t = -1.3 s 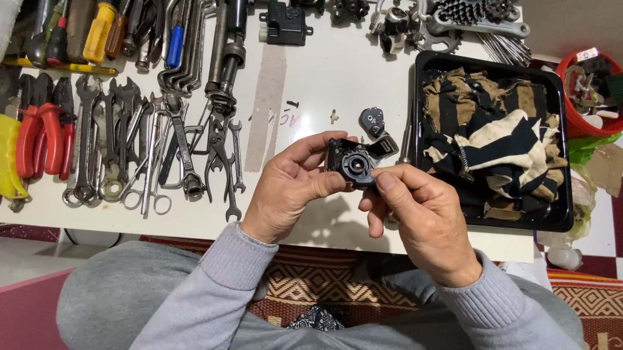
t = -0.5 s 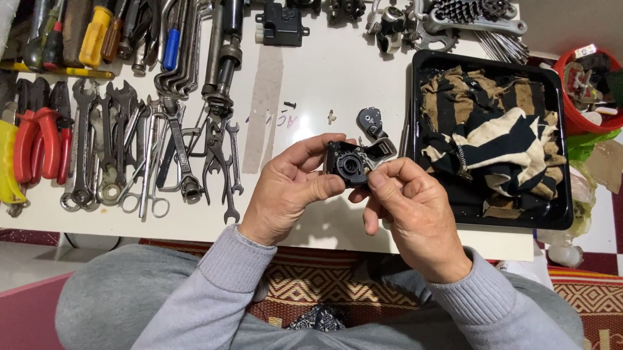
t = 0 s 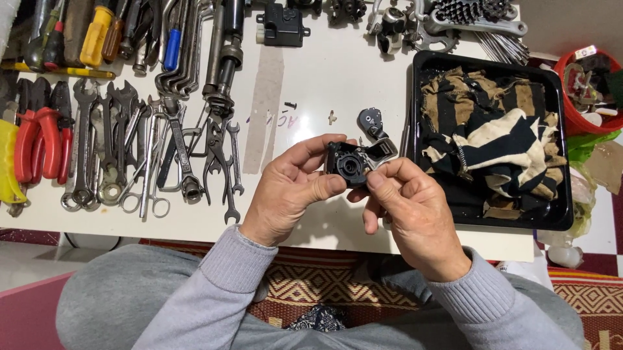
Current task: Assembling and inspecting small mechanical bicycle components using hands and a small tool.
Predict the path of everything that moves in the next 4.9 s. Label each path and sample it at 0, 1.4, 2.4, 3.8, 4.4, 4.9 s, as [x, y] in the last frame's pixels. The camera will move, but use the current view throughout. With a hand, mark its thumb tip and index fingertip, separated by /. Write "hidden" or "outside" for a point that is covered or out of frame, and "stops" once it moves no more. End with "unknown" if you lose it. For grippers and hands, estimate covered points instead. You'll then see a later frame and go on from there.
left hand: [345, 183]/[344, 139] [329, 166]/[335, 135] [339, 167]/[338, 140] [341, 173]/[349, 137] [343, 176]/[348, 140] [346, 181]/[347, 145]
right hand: [371, 175]/[370, 186] [358, 193]/[359, 191] [354, 194]/[367, 198] [354, 193]/[366, 167] [353, 194]/[366, 173] [351, 196]/[363, 175]

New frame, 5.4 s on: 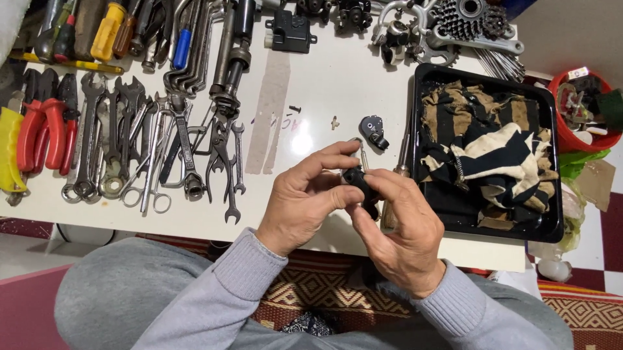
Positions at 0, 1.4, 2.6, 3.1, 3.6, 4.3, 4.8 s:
black and silver bicycle shifter body: [357, 182] [354, 196] [350, 180] stops
left hand: [358, 195]/[356, 166] [355, 187]/[359, 194] [341, 170]/[347, 176] stops
right hand: [354, 202]/[368, 178] [371, 194]/[374, 181] [363, 193]/[373, 171] stops

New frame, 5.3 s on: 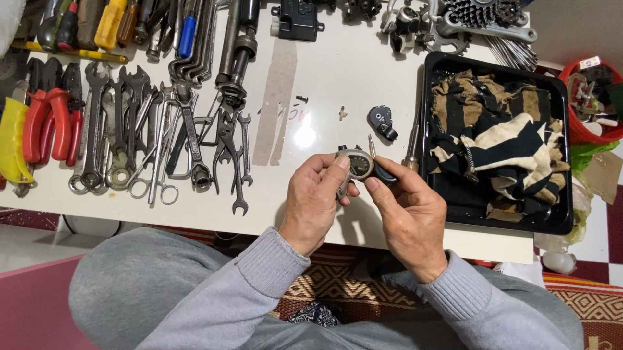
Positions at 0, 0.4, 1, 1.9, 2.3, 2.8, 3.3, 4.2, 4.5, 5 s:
black and silver bicycle shifter body: [357, 168] [357, 168] [358, 169] [359, 169] [358, 167] [358, 167] [371, 166] [363, 155] stops
left hand: [345, 159]/[350, 162] [345, 159]/[350, 163] [347, 158]/[351, 163] [350, 158]/[354, 162] [349, 157]/[354, 161] [350, 155]/[352, 155] [359, 163]/[363, 149] [351, 160]/[356, 132] [352, 163]/[357, 135] [356, 164]/[360, 134]
right hand: [375, 183]/[381, 161] [375, 183]/[382, 161] [377, 182]/[382, 159] [382, 176]/[381, 156] [389, 169]/[382, 149] [387, 171]/[382, 152] [374, 185]/[384, 154] [367, 182]/[369, 166] [369, 184]/[382, 161] [375, 182]/[379, 169]

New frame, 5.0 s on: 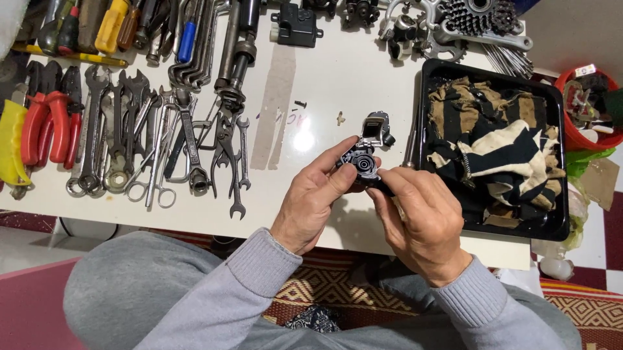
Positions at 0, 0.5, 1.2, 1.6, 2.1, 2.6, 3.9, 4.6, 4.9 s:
black and silver bicycle shifter body: [364, 161] [363, 163] [366, 170] [366, 170] [366, 171] [368, 170] [370, 172] [370, 175] [373, 177]
left hand: [353, 167]/[358, 138] [348, 161]/[361, 140] [348, 160]/[369, 146] [349, 164]/[370, 150] [350, 169]/[366, 149] [363, 181]/[368, 147] [371, 185]/[370, 153] [375, 196]/[371, 156] [379, 199]/[374, 156]
right hand: [373, 186]/[376, 173] [373, 185]/[376, 173] [375, 188]/[381, 173] [382, 181]/[385, 168] [386, 183]/[395, 169] [384, 191]/[387, 167] [388, 189]/[400, 150] [389, 189]/[397, 146] [388, 189]/[398, 145]

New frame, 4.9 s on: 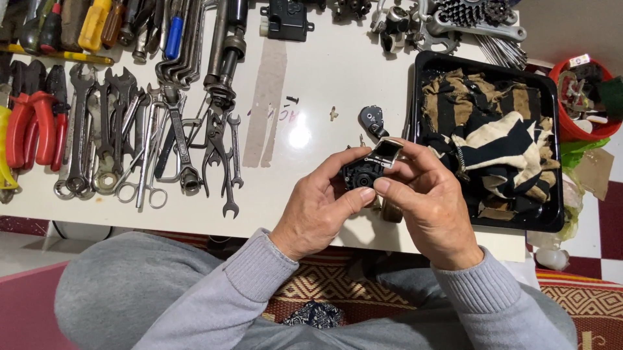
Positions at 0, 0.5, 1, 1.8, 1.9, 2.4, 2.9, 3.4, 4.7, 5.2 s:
black and silver bicycle shifter body: [366, 172] [364, 170] [364, 170] [372, 167] [371, 167] [374, 173] [378, 174] [381, 174] [368, 177] [297, 133]
left hand: [372, 194]/[367, 151] [373, 193]/[366, 153] [371, 193]/[364, 152] [355, 187]/[357, 163] [354, 178]/[359, 162] [355, 180]/[361, 176] [345, 183]/[359, 182] [377, 203]/[361, 156] [362, 196]/[363, 178] [288, 139]/[286, 149]
right hand: [381, 184]/[391, 139] [383, 182]/[392, 146] [383, 182]/[389, 144] [369, 186]/[376, 182] [371, 189]/[369, 184] [376, 183]/[374, 183] [379, 188]/[381, 177] [385, 187]/[394, 171] [368, 175]/[365, 163] [405, 164]/[400, 150]

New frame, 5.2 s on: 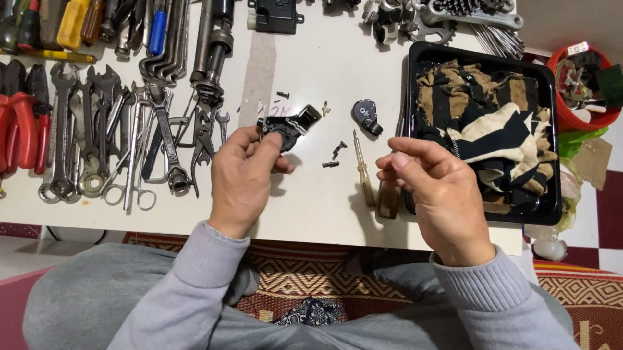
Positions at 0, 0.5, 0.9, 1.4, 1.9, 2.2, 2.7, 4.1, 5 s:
black and silver bicycle shifter body: [286, 129] [289, 97] [279, 82] [250, 58] [273, 45] [306, 50] [316, 60] [322, 56] [338, 65]
small black shifter cover marked OK: [366, 116] [366, 116] [366, 116] [366, 116] [363, 113] [365, 114] [383, 97] [356, 105] [364, 93]
left hand: [277, 135]/[275, 146] [277, 91]/[276, 110] [262, 75]/[262, 98] [230, 51]/[223, 77] [252, 40]/[260, 52] [290, 46]/[283, 69] [303, 56]/[302, 68] [304, 54]/[312, 64] [321, 56]/[327, 50]
right hand: [397, 158]/[392, 144] [414, 127]/[409, 114] [389, 130]/[388, 121] [376, 118]/[374, 113] [376, 127]/[386, 119] [370, 136]/[380, 119] [389, 120]/[397, 109] [381, 119]/[374, 108] [385, 109]/[384, 95]

